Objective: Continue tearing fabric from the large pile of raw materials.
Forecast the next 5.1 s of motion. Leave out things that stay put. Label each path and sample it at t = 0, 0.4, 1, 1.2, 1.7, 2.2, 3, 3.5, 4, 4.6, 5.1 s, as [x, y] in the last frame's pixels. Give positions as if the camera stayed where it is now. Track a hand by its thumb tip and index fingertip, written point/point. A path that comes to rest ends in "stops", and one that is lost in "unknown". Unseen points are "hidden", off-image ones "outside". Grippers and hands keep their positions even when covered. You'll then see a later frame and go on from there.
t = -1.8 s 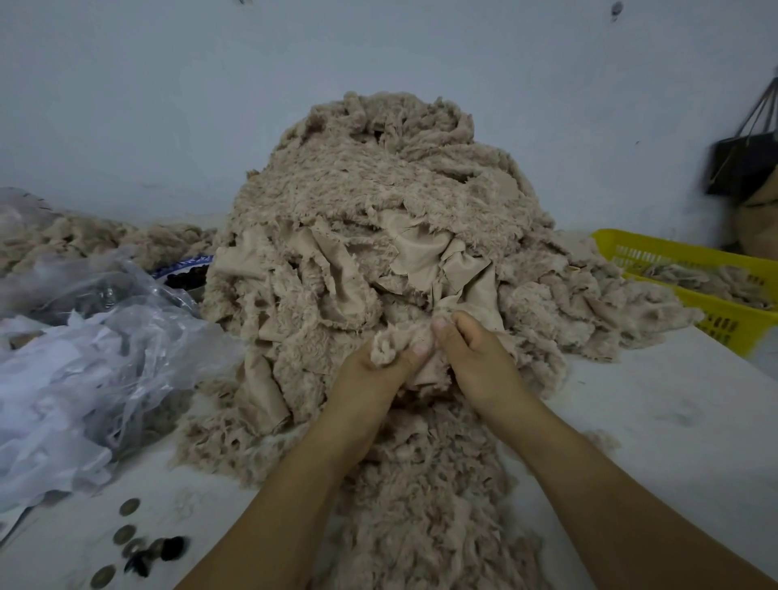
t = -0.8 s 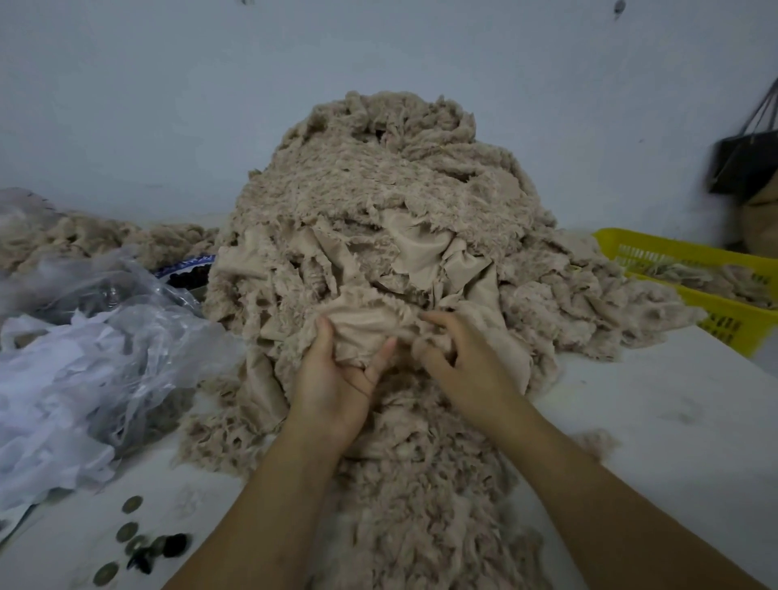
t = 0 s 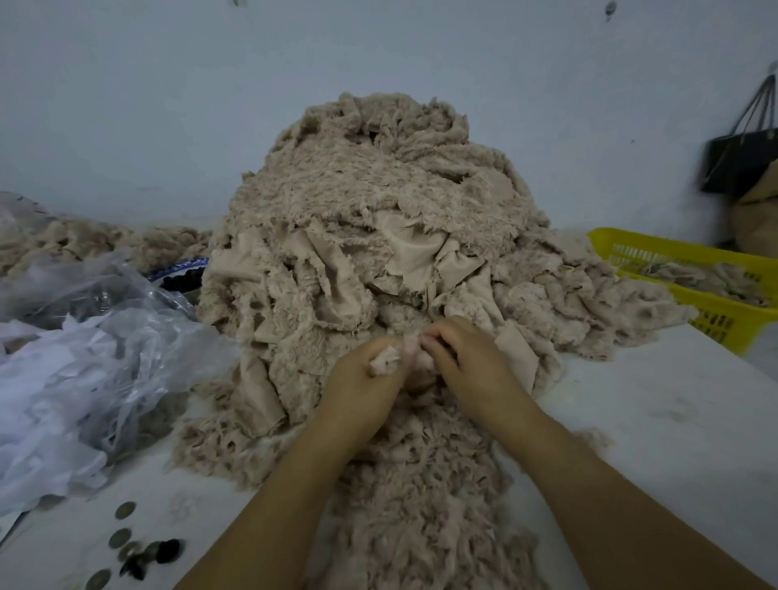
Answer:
beige plush fabric piece: [407, 359] [414, 358] [401, 353] [393, 356] [373, 367] [369, 360] [408, 342] [343, 339] [341, 345] [363, 323] [405, 346]
left hand: [415, 336]/[426, 360] [396, 334]/[418, 329] [433, 347]/[426, 353] [381, 318]/[388, 341] [351, 310]/[385, 318] [335, 302]/[369, 318] [385, 315]/[402, 319] [299, 300]/[345, 296] [310, 306]/[352, 305] [343, 311]/[372, 300] [411, 362]/[423, 356]
right hand: [423, 338]/[417, 344] [477, 330]/[472, 340] [414, 345]/[415, 355] [413, 349]/[415, 354] [398, 346]/[395, 332] [429, 311]/[406, 341] [452, 295]/[433, 296] [482, 305]/[465, 304] [395, 345]/[408, 373] [362, 367]/[376, 363] [391, 340]/[386, 339]

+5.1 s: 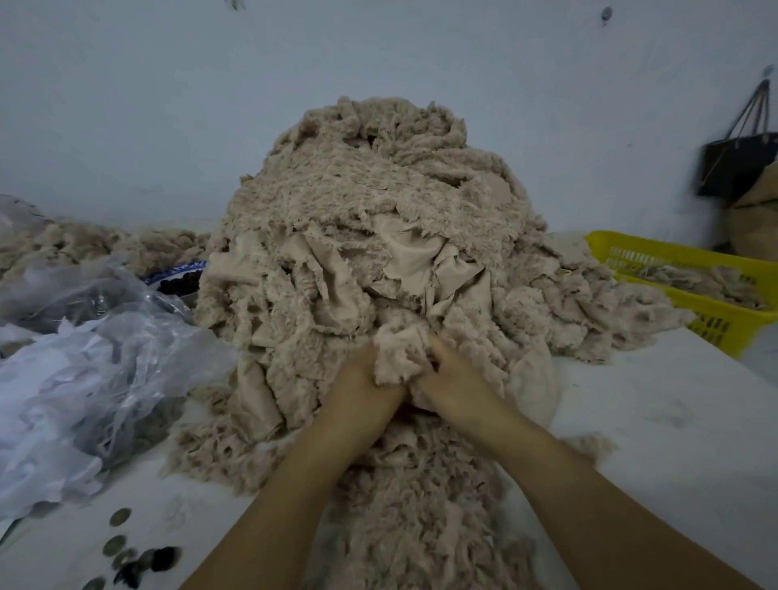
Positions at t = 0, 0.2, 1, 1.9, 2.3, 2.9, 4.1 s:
beige plush fabric piece: [404, 350] [424, 355] [620, 337] stops
left hand: [409, 366]/[421, 360] [391, 336]/[404, 350] [394, 339]/[393, 358] [334, 318]/[350, 332] [463, 416]/[443, 440] [361, 319]/[380, 323] [372, 320]/[390, 320]
right hand: [389, 344]/[384, 343] [425, 337]/[408, 349] [426, 324]/[410, 349] [409, 342]/[432, 391] [411, 339]/[406, 359] [401, 349]/[409, 372] [384, 354]/[382, 341]

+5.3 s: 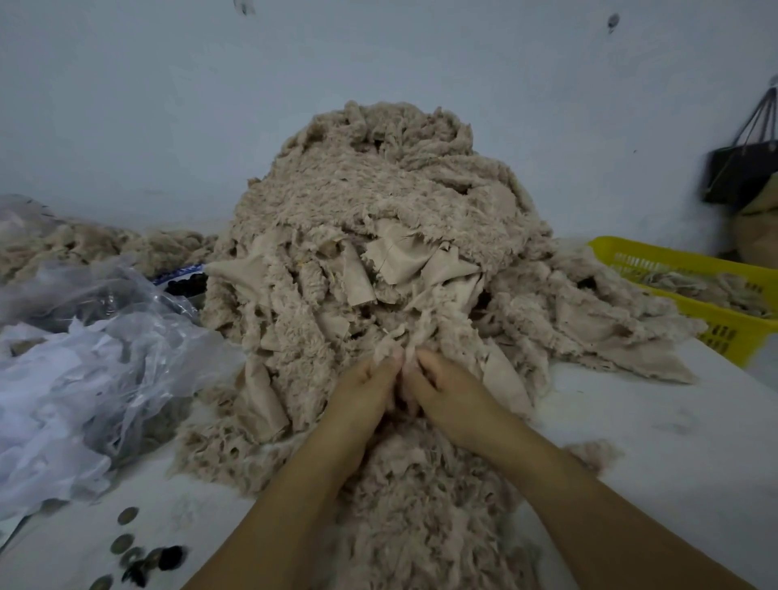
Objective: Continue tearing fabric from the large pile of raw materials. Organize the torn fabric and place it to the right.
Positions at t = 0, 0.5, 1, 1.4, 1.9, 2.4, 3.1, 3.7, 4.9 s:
triangular beige plush fabric piece: [404, 353] [400, 349] [383, 344] [368, 325] [367, 338] [421, 360] [480, 305] [602, 309] [602, 309]
beige plush fabric scrap: hidden hidden hidden hidden hidden hidden hidden [405, 308] [398, 350]
left hand: [404, 344]/[409, 392] [372, 317]/[398, 372] [324, 314]/[362, 322] [309, 314]/[324, 311] [322, 325]/[341, 317] [415, 328]/[430, 350] [367, 312]/[388, 315] [421, 328]/[442, 343] [376, 300]/[399, 315]
right hand: [398, 362]/[406, 388] [445, 333]/[459, 302] [431, 356]/[442, 372] [448, 345]/[454, 319] [488, 315]/[493, 313] [451, 318]/[457, 320] [497, 285]/[471, 288] [443, 319]/[413, 342] [400, 343]/[391, 342]

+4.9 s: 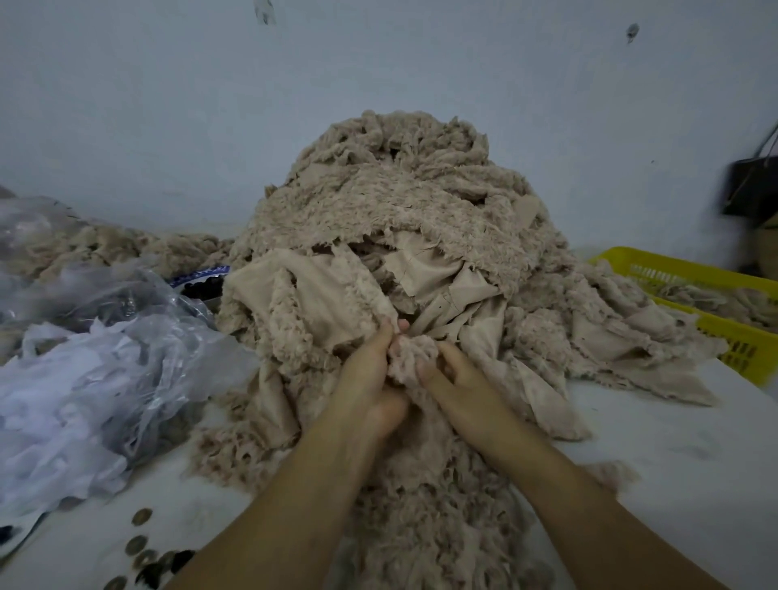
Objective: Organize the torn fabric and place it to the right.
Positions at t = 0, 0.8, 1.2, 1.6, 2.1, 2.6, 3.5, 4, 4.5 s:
beige plush fabric scrap: [411, 361] [438, 394] [465, 359] [446, 366] [413, 371] [456, 383] [729, 349] [727, 363] hidden
large ragged beige plush fabric sheet: [319, 298] [307, 287] [316, 297] [316, 297] [316, 297] [316, 297] [319, 297] [398, 323] [389, 357]
left hand: [389, 311]/[412, 327] [359, 309]/[359, 306] [456, 364]/[454, 373] [406, 334]/[439, 336] [343, 326]/[377, 312] [445, 347]/[462, 361] [328, 321]/[344, 330] [451, 389]/[475, 414] [366, 310]/[371, 327]
right hand: [413, 355]/[404, 354] [432, 373]/[463, 392] [445, 338]/[451, 354] [477, 322]/[448, 330] [425, 359]/[426, 382] [472, 319]/[442, 333] [495, 321]/[467, 333] [432, 342]/[414, 370] [409, 370]/[409, 411]

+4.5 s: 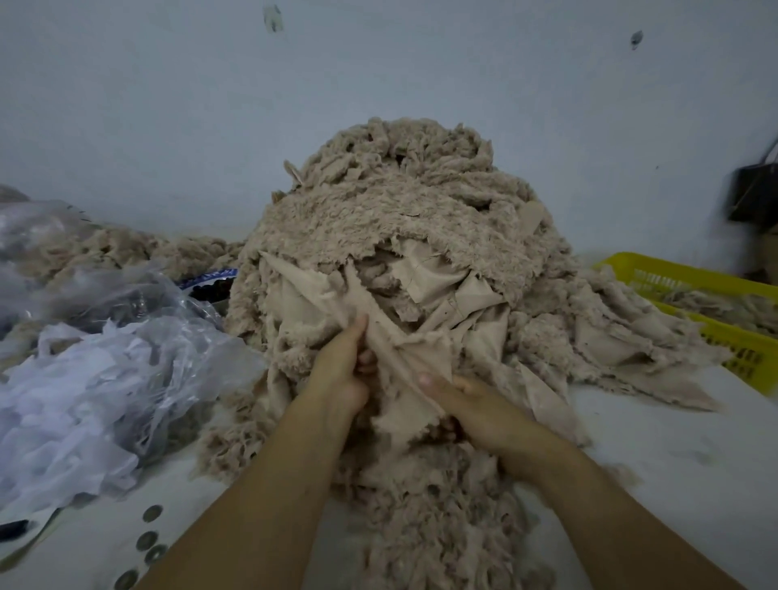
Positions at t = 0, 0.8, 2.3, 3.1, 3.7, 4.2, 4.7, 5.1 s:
large ragged beige plush fabric sheet: [395, 359] [434, 367] [435, 352] [408, 351] [381, 350] [401, 355] [410, 348] [408, 335]
left hand: [371, 313]/[377, 330] [384, 346]/[400, 348] [275, 345]/[317, 325] [374, 337]/[396, 343] [374, 338]/[388, 335] [344, 328]/[363, 358] [380, 341]/[404, 348] [348, 326]/[373, 332]
right hand: [414, 372]/[414, 413] [507, 331]/[481, 344] [557, 327]/[529, 349] [519, 332]/[507, 372] [433, 362]/[435, 380] [474, 330]/[463, 333] [481, 337]/[464, 342] [494, 326]/[484, 348]

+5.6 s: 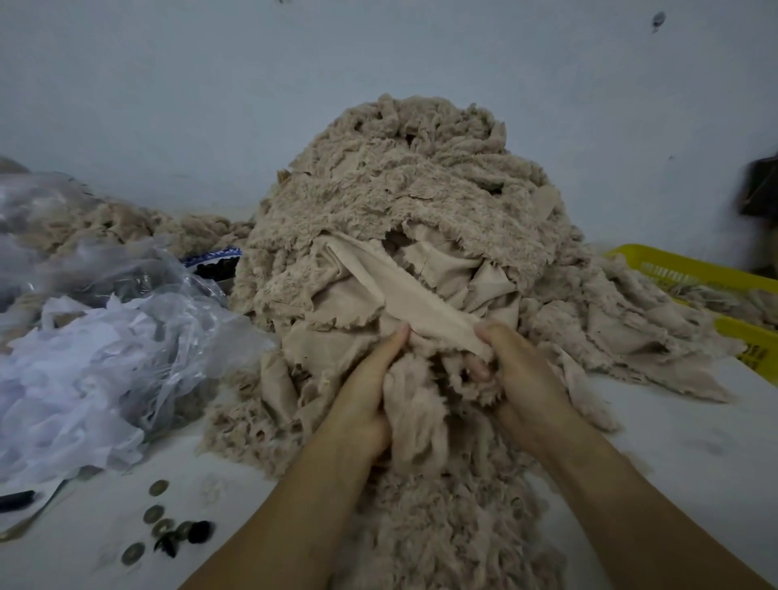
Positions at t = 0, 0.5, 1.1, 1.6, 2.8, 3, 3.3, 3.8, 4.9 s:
large ragged beige plush fabric sheet: [425, 335] [429, 343] [414, 329] [408, 359] [429, 332] [423, 331] [419, 329] [450, 336] [427, 356]
left hand: [417, 326]/[457, 348] [402, 321]/[459, 335] [361, 312]/[391, 307] [462, 361]/[456, 353] [335, 317]/[360, 304] [343, 321]/[364, 313] [369, 318]/[379, 317] [432, 331]/[427, 334] [388, 314]/[436, 320]
right hand: [470, 318]/[472, 349] [471, 319]/[465, 356] [513, 325]/[518, 355] [464, 321]/[459, 355] [559, 310]/[540, 306] [565, 309]/[559, 301] [453, 352]/[451, 323] [495, 302]/[482, 296] [450, 327]/[431, 340]

